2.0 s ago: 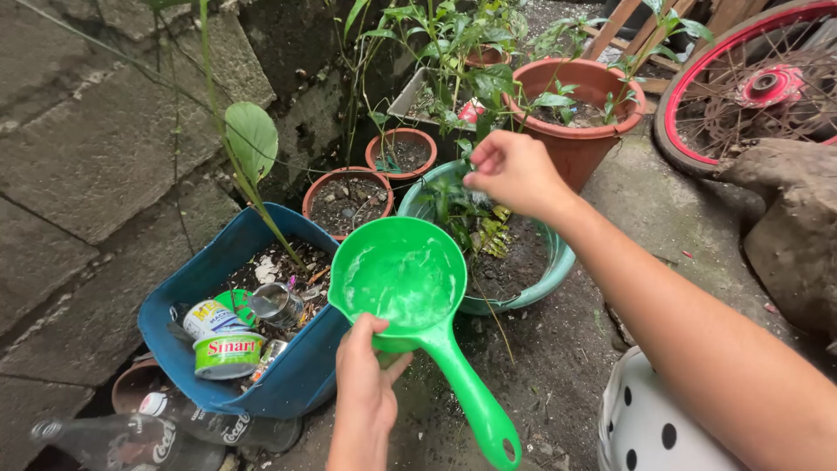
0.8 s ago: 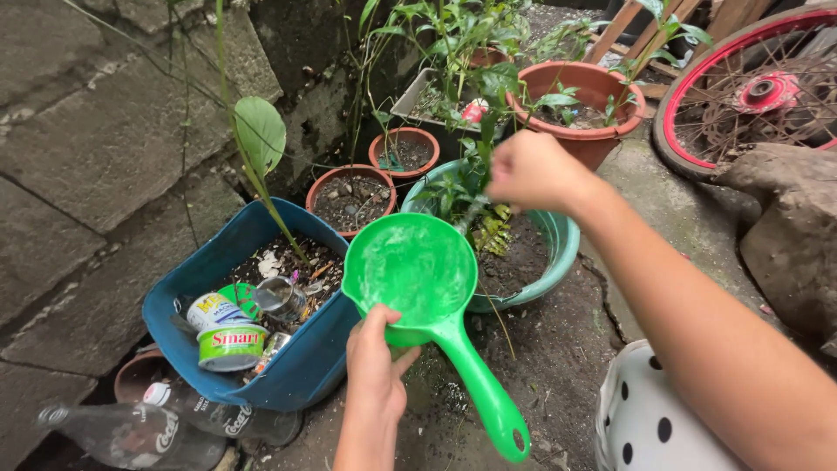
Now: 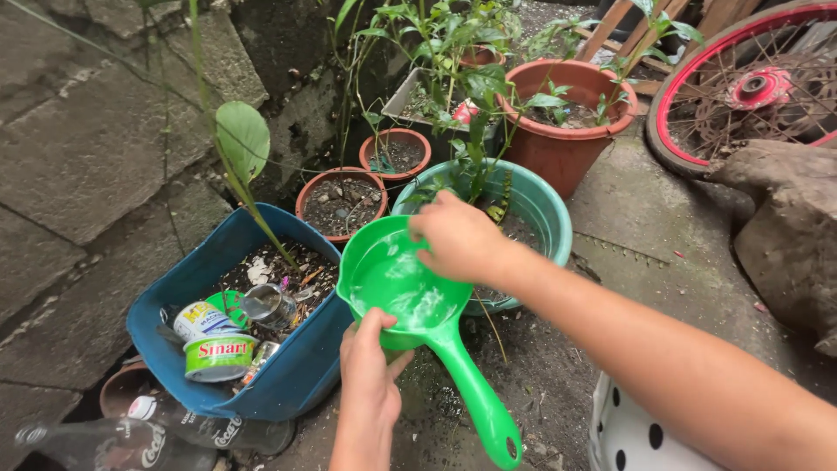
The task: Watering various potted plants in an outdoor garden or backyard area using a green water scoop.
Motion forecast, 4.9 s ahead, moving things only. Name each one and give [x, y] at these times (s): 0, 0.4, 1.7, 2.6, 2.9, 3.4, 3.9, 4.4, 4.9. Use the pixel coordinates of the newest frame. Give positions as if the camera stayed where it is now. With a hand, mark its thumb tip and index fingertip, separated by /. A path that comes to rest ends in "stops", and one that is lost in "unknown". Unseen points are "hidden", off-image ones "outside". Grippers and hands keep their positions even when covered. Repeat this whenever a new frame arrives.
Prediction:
green plastic water scoop: [415, 297] [425, 296] [420, 300] [413, 300] [400, 301] [389, 303] [411, 304] [406, 300] [420, 302]
left hand: [386, 316]/[385, 311] [394, 313]/[399, 312] [391, 317]/[395, 313] [384, 316]/[386, 314] [371, 318]/[381, 314] [359, 322]/[367, 318] [380, 319]/[380, 317] [377, 315]/[377, 313] [392, 319]/[391, 316]
right hand: [420, 258]/[418, 242] [410, 303]/[416, 293] [387, 285]/[412, 272] [403, 312]/[398, 293] [387, 213]/[400, 203] [416, 209]/[426, 200] [382, 281]/[411, 278] [491, 208]/[493, 184] [409, 307]/[411, 302]

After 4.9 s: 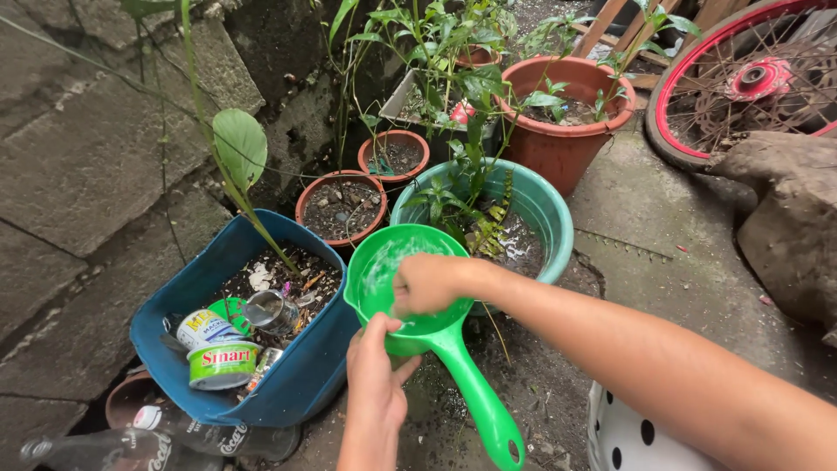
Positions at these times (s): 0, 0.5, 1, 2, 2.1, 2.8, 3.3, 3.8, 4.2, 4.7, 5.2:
green plastic water scoop: [418, 304] [412, 303] [423, 302] [420, 308] [413, 312] [390, 322] [359, 304] [271, 343] [203, 402] [230, 409] [248, 395]
left hand: [390, 321]/[390, 318] [384, 320]/[385, 319] [397, 316]/[397, 313] [389, 323]/[384, 318] [385, 327]/[387, 323] [363, 342]/[362, 337] [342, 332]/[336, 334] [256, 376]/[253, 366] [191, 438]/[204, 423] [206, 444]/[219, 426] [228, 426]/[242, 405]
right hand: [407, 309]/[409, 304] [479, 164]/[493, 157] [410, 295]/[409, 283] [405, 280]/[406, 272] [399, 310]/[403, 296] [211, 209]/[209, 177] [340, 307]/[345, 293] [168, 182]/[181, 185] [78, 59]/[96, 51] [165, 394]/[176, 382] [179, 360]/[195, 333]

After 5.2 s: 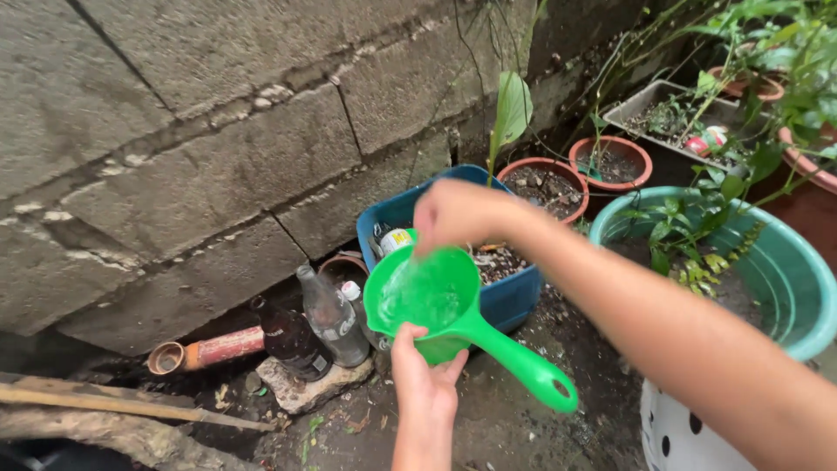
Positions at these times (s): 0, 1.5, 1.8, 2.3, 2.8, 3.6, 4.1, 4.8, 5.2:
right hand: [420, 257]/[434, 242] [459, 190]/[465, 175] [481, 185]/[484, 166] [448, 320]/[449, 308] [470, 185]/[475, 163] [421, 304]/[431, 292] [482, 172]/[490, 163] [430, 327]/[439, 323] [469, 186]/[479, 170]

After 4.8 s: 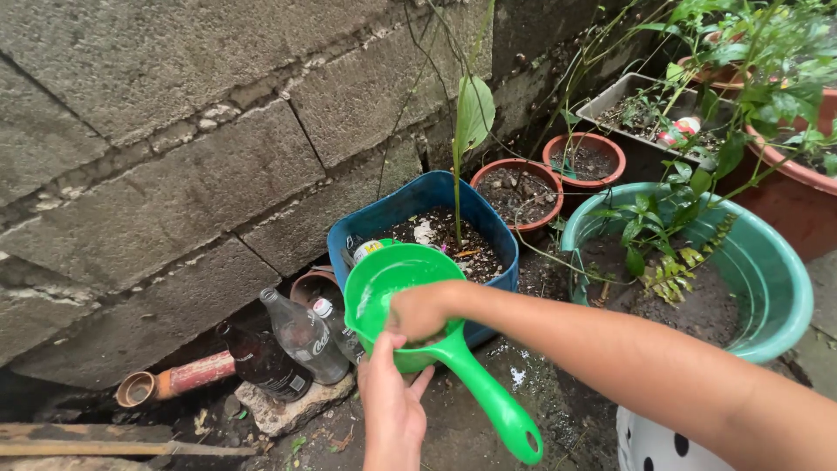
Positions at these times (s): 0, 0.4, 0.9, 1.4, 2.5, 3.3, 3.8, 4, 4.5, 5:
green plastic water scoop: [416, 322] [417, 320] [420, 319] [421, 321] [417, 329] [420, 320] [415, 314] [414, 312] [410, 307] [387, 295]
right hand: [401, 343]/[412, 337] [432, 197]/[442, 180] [402, 246]/[406, 239] [363, 300]/[390, 306] [397, 340]/[402, 336] [412, 239]/[415, 223] [402, 336]/[407, 318] [394, 339]/[402, 333] [427, 221]/[431, 205] [403, 245]/[400, 227]

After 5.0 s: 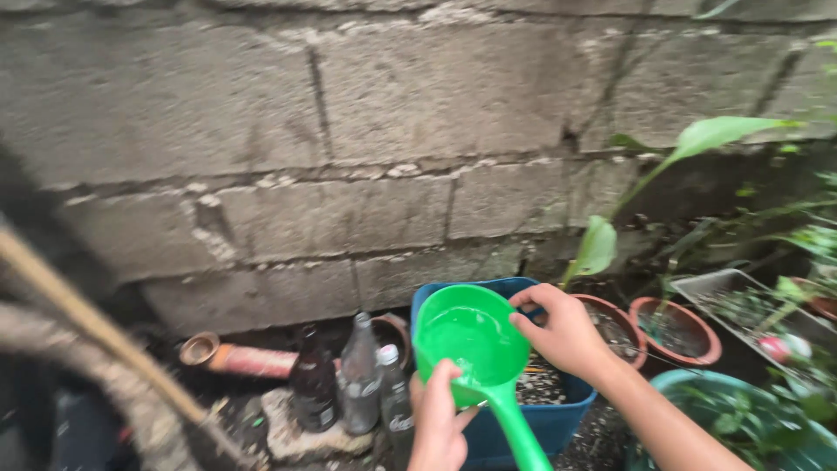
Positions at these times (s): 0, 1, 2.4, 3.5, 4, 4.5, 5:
green plastic water scoop: [477, 360] [494, 371] [497, 406] [482, 402] [417, 391] [478, 391] [508, 392]
left hand: [453, 368]/[444, 357] [472, 376]/[453, 360] [466, 403]/[468, 403] [455, 402]/[451, 397] [393, 397]/[394, 392] [449, 389]/[443, 387] [480, 388]/[479, 384]
right hand: [514, 321]/[515, 305] [473, 375]/[482, 377] [485, 360]/[497, 352] [460, 401]/[480, 408] [484, 319]/[488, 300] [456, 401]/[475, 401] [543, 336]/[550, 306]

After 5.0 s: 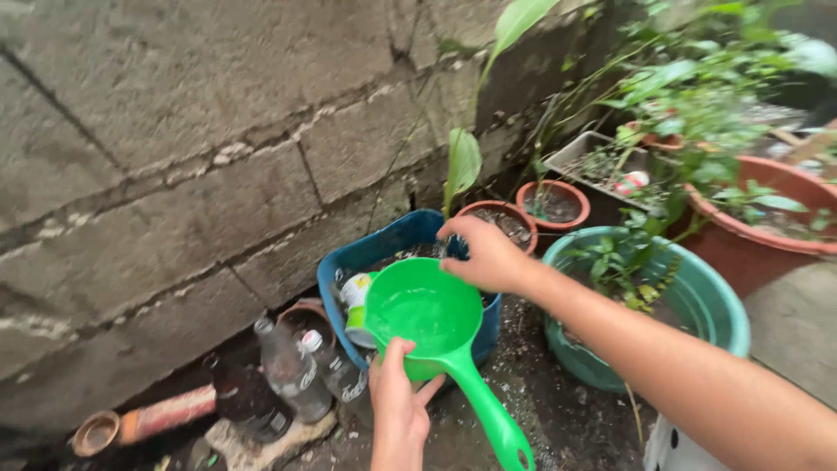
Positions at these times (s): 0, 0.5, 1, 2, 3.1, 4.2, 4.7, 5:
green plastic water scoop: [433, 332] [481, 314] [487, 307] [484, 292] [558, 297] [598, 313] [583, 303] [576, 303]
left hand: [406, 343]/[406, 336] [462, 323]/[466, 320] [468, 322]/[462, 315] [470, 303]/[457, 297] [533, 289]/[529, 294] [589, 341]/[544, 291] [536, 323]/[533, 290] [533, 320]/[529, 298]
right hand: [444, 271]/[442, 239] [480, 312]/[474, 285] [474, 315]/[481, 311] [557, 167]/[556, 157] [542, 246]/[517, 241] [590, 276]/[588, 252] [571, 326]/[578, 312] [553, 316]/[566, 324]

